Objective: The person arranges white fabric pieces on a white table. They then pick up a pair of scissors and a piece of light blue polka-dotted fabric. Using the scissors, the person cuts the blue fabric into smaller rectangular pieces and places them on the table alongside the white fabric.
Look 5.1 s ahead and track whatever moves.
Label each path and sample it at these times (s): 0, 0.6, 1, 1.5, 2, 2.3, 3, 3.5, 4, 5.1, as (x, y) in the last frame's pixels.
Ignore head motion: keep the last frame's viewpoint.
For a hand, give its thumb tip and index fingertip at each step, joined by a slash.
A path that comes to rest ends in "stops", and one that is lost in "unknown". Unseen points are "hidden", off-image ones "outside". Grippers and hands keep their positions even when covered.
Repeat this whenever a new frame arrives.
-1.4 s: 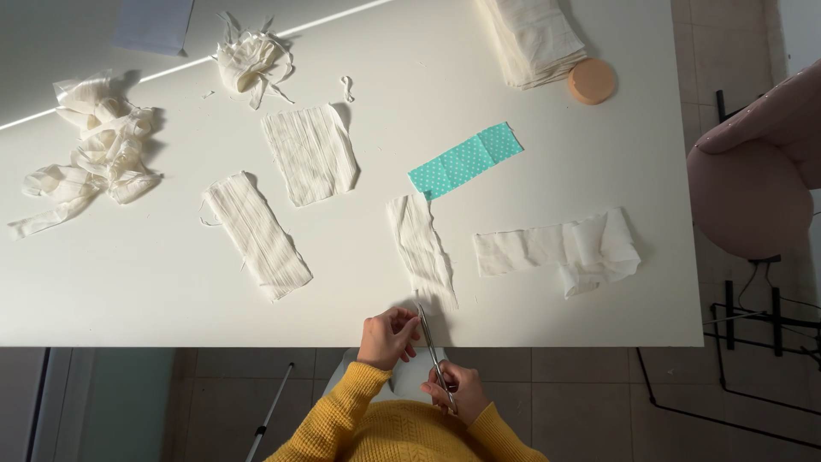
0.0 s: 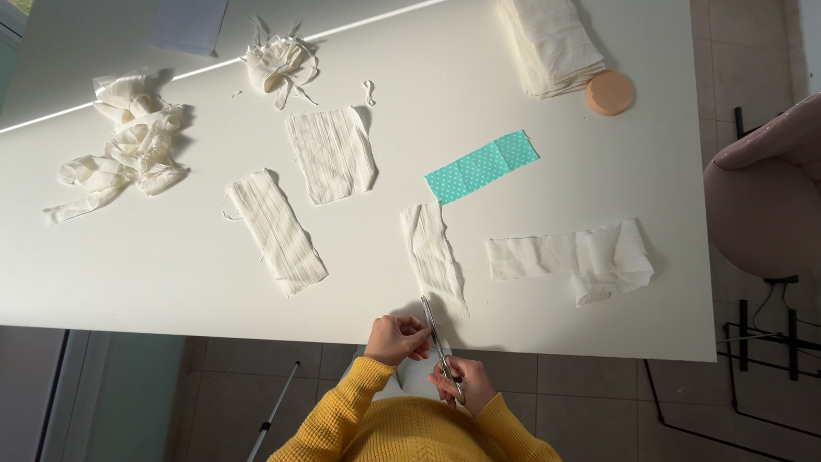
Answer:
metal scissors: (439, 346) (439, 346) (525, 274) (510, 240) (520, 257) (520, 257) (520, 257) (520, 257) (520, 257) (512, 245)
thin white fabric strip: (434, 259) (435, 260) (433, 254) (438, 271) (272, 228) (278, 229) (281, 230) (266, 212) (288, 235) (245, 236)
small white fabric trimming: hidden hidden hidden (382, 228) (382, 228) (382, 228) (382, 228) (375, 228) hidden (226, 114)
left hand: (428, 330)/(427, 335) (426, 332)/(425, 335) (389, 236)/(382, 222) (427, 237)/(418, 227) (248, 180)/(235, 162) (248, 180)/(240, 162) (258, 176)/(250, 160) (305, 245)/(283, 201) (307, 274)/(296, 239) (288, 266)/(287, 243)
right hand: (429, 377)/(438, 382) (428, 375)/(439, 380) (505, 306)/(522, 300) (499, 289)/(506, 244) (293, 264)/(318, 263) (291, 265)/(311, 267) (297, 269)/(321, 271) (374, 230)/(375, 220) (245, 215)/(246, 214) (484, 248)/(505, 225)

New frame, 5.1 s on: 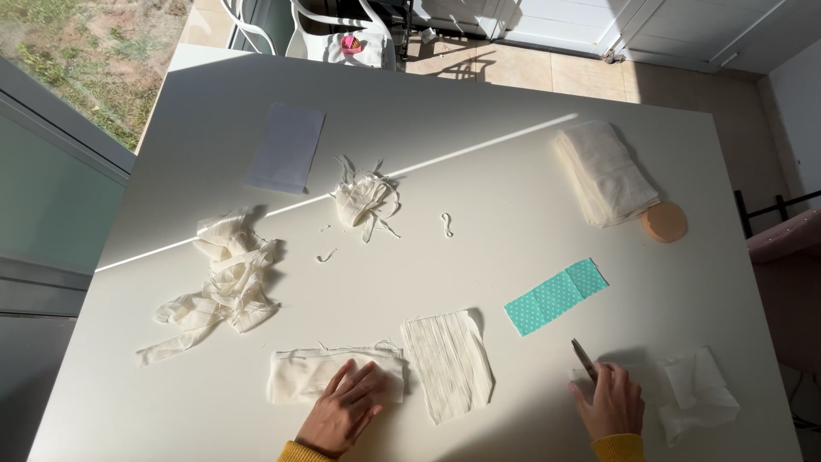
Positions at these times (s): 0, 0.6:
left hand: (380, 409)/(378, 383) (389, 389)/(361, 362)
right hand: (570, 383)/(590, 360) (603, 401)/(614, 387)

